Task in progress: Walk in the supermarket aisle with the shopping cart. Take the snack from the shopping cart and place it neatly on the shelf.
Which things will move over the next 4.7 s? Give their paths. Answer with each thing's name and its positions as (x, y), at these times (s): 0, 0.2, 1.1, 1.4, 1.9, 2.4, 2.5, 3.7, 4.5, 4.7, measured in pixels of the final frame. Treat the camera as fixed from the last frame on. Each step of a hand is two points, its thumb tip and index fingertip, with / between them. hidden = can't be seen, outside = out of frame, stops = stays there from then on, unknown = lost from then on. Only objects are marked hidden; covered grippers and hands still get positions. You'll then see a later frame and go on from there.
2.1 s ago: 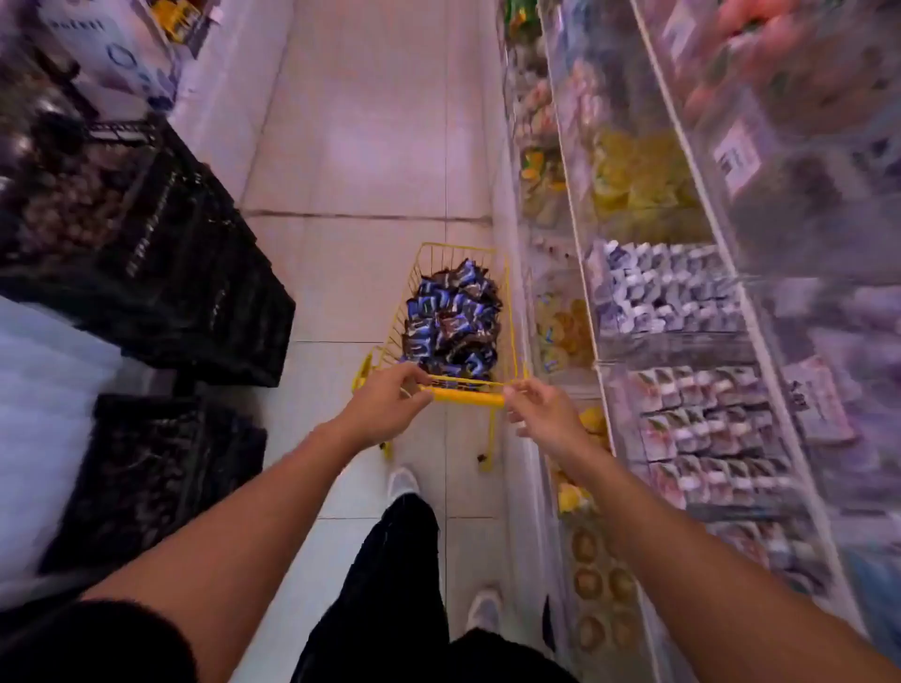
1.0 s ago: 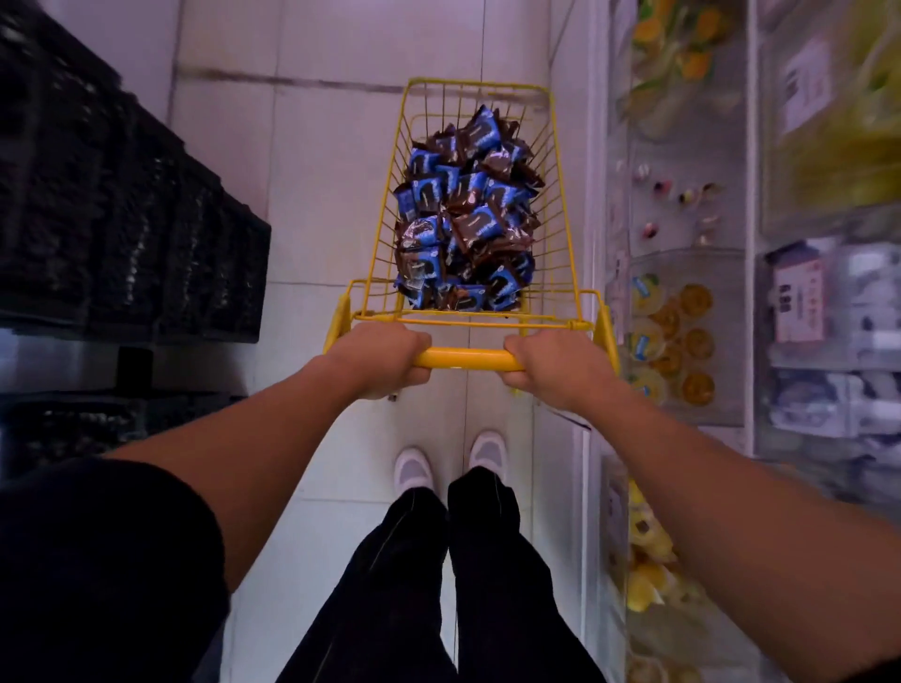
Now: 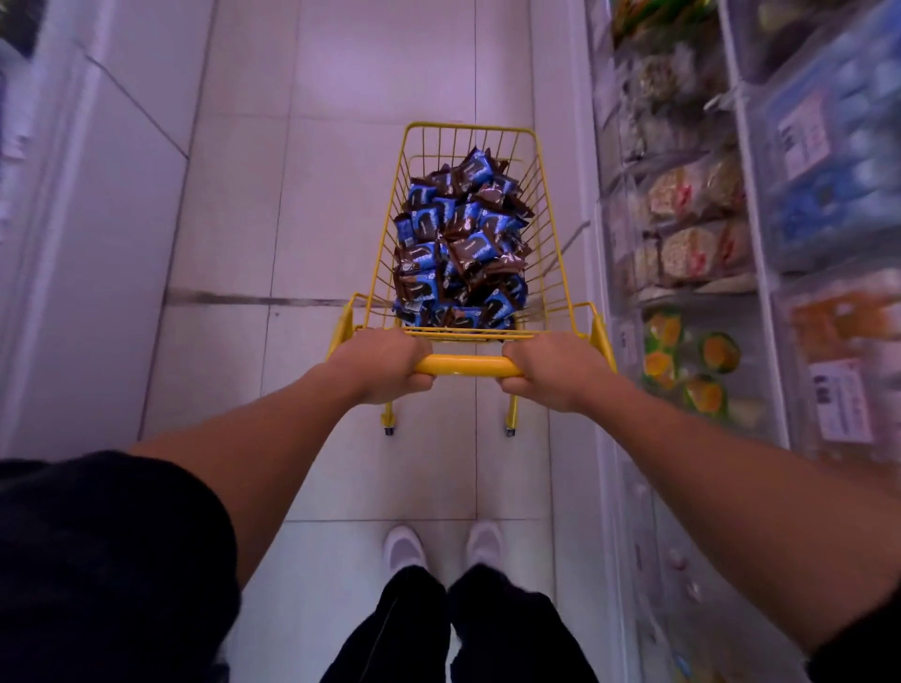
yellow shopping cart: (465, 260) (463, 168) outside outside outside outside outside outside outside outside
left hand: (429, 379)/(419, 371) (423, 279)/(416, 270) outside outside outside outside outside outside outside outside
right hand: (501, 382)/(519, 374) (493, 283)/(507, 274) outside outside outside outside outside outside outside outside

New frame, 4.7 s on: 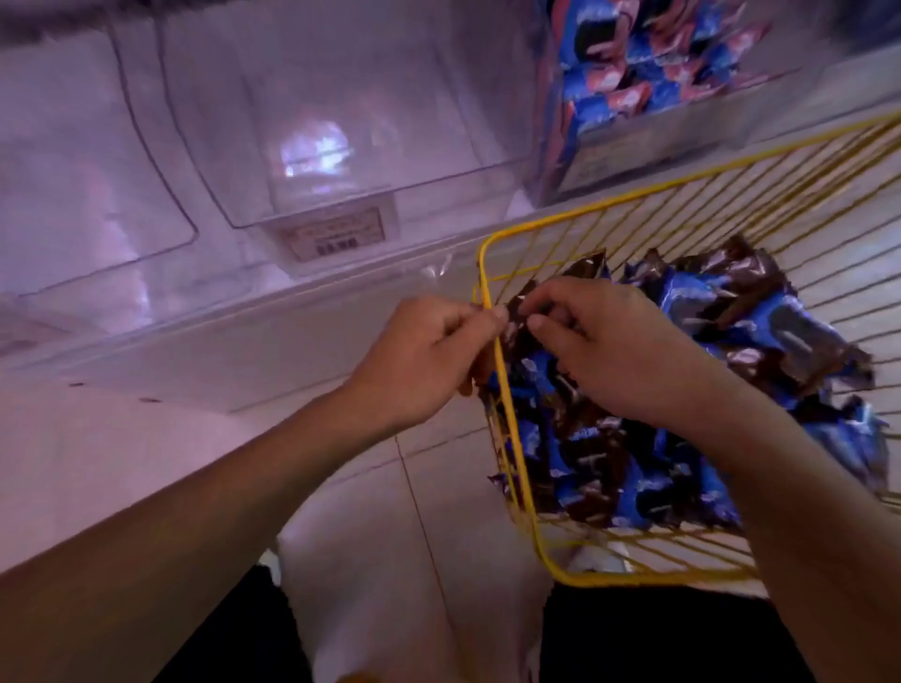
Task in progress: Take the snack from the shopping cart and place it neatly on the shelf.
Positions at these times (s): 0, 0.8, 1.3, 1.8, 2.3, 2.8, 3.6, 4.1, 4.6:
yellow shopping cart: (718, 380) (765, 361) (755, 348) (753, 335) (757, 336) (749, 323) stops
stack of blue-brown cookie packets: hidden hidden hidden hidden (632, 329) (691, 353) (770, 308) (786, 274) (783, 251)
clear plastic bin: (345, 127) (349, 131) (338, 144) (341, 181) stops
left hand: (503, 308)/(493, 371) (373, 234)/(359, 205) (357, 223)/(347, 240) (391, 297)/(377, 234) (596, 418)/(564, 349) (685, 388)/(713, 299) (839, 263)/(821, 276) (817, 260)/(791, 207) (745, 202)/(755, 181)
right hand: (532, 315)/(525, 322) (542, 351)/(559, 373) (573, 320)/(588, 314) (594, 324)/(641, 364) (646, 388)/(692, 235) (671, 418)/(693, 330) (814, 295)/(825, 270) (798, 368)/(830, 322) (822, 312)/(832, 218)

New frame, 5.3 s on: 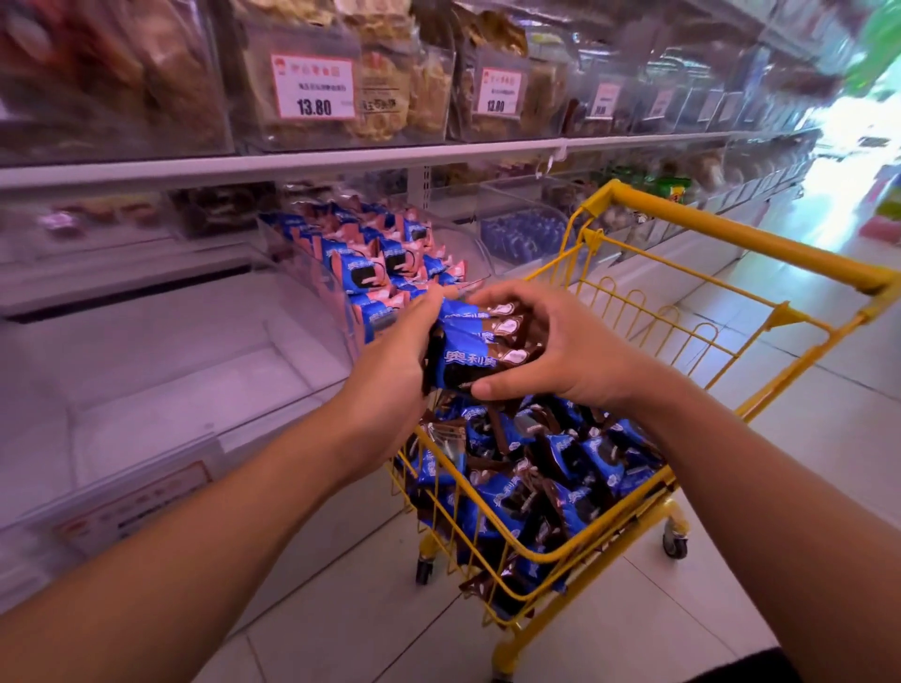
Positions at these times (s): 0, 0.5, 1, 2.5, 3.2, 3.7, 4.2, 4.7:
stack of blue-brown cookie packets: (479, 342) (162, 320) (110, 384) stops
stack of blue-brown cookie packets: hidden hidden hidden (496, 402) (508, 374) (478, 324) (504, 325) (473, 339)
left hand: (438, 288)/(482, 292) outside outside (467, 475)/(465, 420) (504, 315)/(476, 319) (492, 339)/(475, 314) (473, 325)/(472, 313) (498, 339)/(467, 309)
right hand: (478, 395)/(475, 312) (116, 374)/(171, 300) (103, 419)/(98, 363) (519, 428)/(499, 362) (534, 423)/(523, 379) (517, 455)/(505, 413) (540, 335)/(518, 309) (475, 382)/(463, 317)

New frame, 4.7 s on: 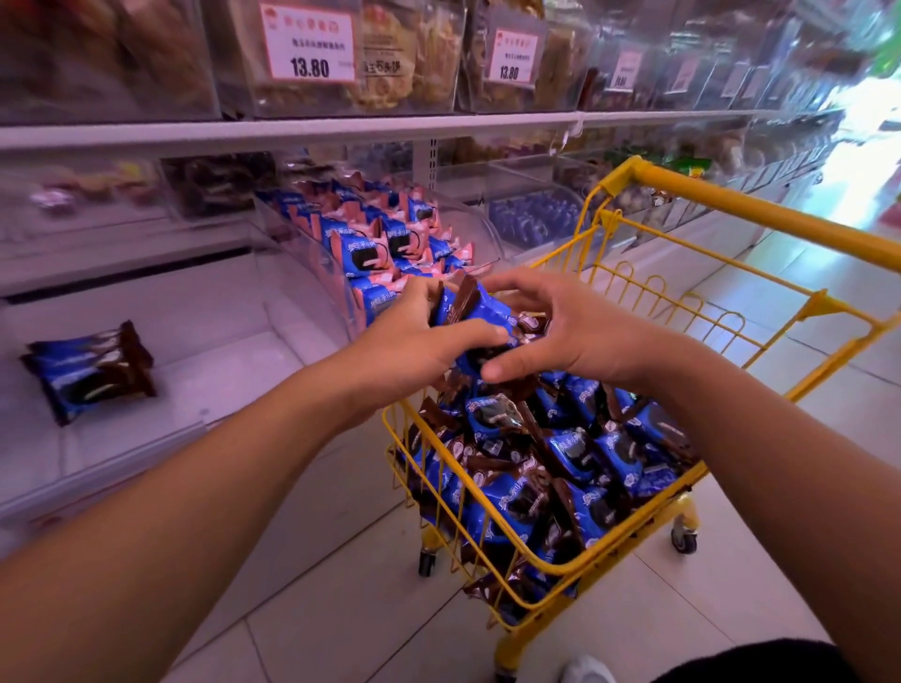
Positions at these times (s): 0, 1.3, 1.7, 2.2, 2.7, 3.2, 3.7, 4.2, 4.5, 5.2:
stack of blue-brown cookie packets: (481, 327) (111, 409) stops
stack of blue-brown cookie packets: hidden hidden hidden (554, 362) (535, 356) (473, 345) (440, 319) (469, 319) (459, 311) (103, 331)
left hand: (511, 327)/(475, 294) outside (343, 339)/(316, 340) (553, 443)/(526, 387) (553, 375)/(544, 360) (483, 350)/(482, 327) (448, 321)/(451, 289) (460, 311)/(463, 296) (419, 260)/(455, 282) outside/(32, 272)
right hand: (485, 375)/(471, 303) (98, 440)/(82, 413) (415, 289)/(426, 291) (606, 431)/(589, 354) (594, 414)/(587, 377) (523, 430)/(544, 405) (555, 420)/(535, 389) (483, 354)/(498, 300) (484, 312)/(473, 269) (73, 354)/(100, 312)

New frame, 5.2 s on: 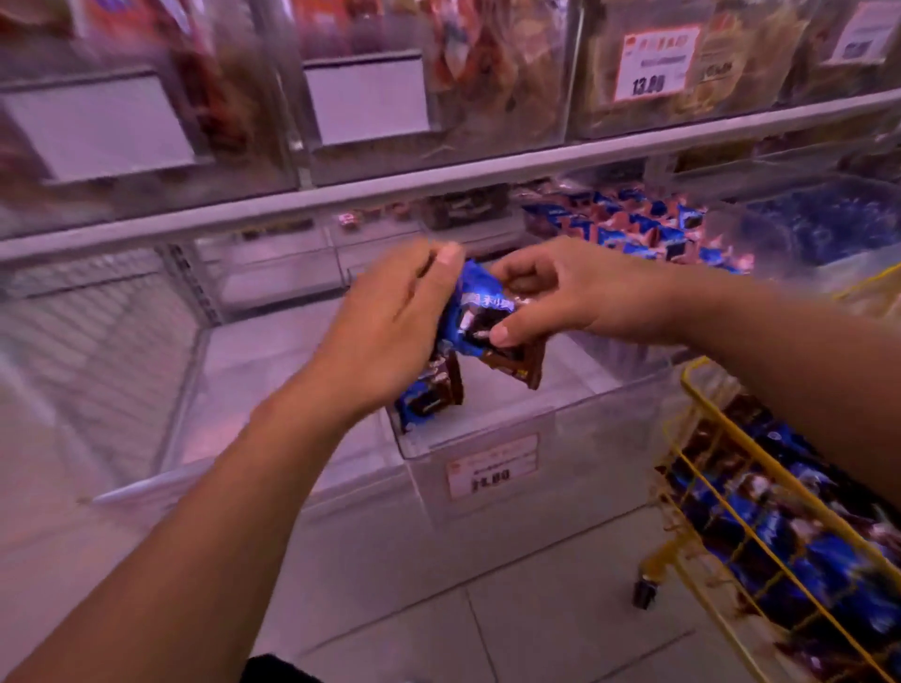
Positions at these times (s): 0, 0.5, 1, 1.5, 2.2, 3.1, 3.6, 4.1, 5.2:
stack of blue-brown cookie packets: (490, 324) (434, 419) (448, 402) stops
stack of blue-brown cookie packets: hidden hidden hidden hidden outside (882, 420) (835, 379) (845, 362) (880, 361)
left hand: (456, 247)/(468, 276) (364, 324)/(340, 358) (370, 280)/(352, 311) outside/(865, 428) (868, 523)/(884, 491) outside (857, 342)/(862, 343) (856, 331)/(875, 334) outside/(850, 307)
right hand: (491, 341)/(479, 308) (437, 438)/(389, 365) (433, 379)/(413, 317) outside outside outside outside outside outside/(877, 318)

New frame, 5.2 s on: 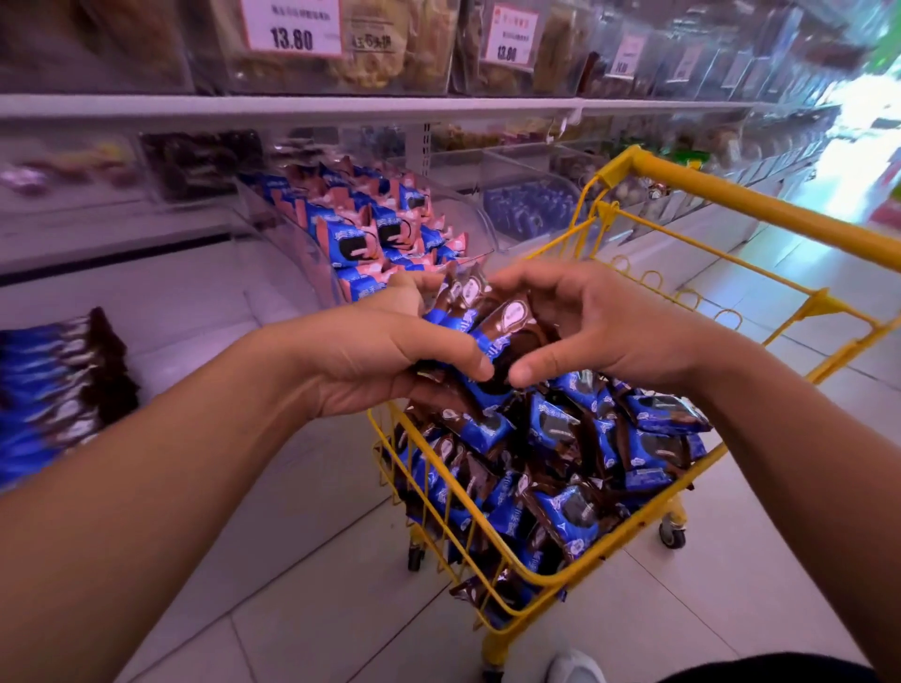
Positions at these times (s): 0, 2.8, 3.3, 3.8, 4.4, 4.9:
stack of blue-brown cookie packets: (479, 331) (53, 439) (39, 468) (26, 496) outside outside
single blue-brown cookie packet: (504, 331) (137, 446) (150, 466) (141, 385) (36, 317) (79, 287)
left hand: (489, 388)/(475, 283) (117, 421)/(35, 441) unknown
right hand: (516, 375)/(480, 293) (107, 408)/(128, 403) (157, 470)/(156, 475) (126, 368)/(154, 392) (57, 399)/(131, 420) (91, 335)/(101, 313)

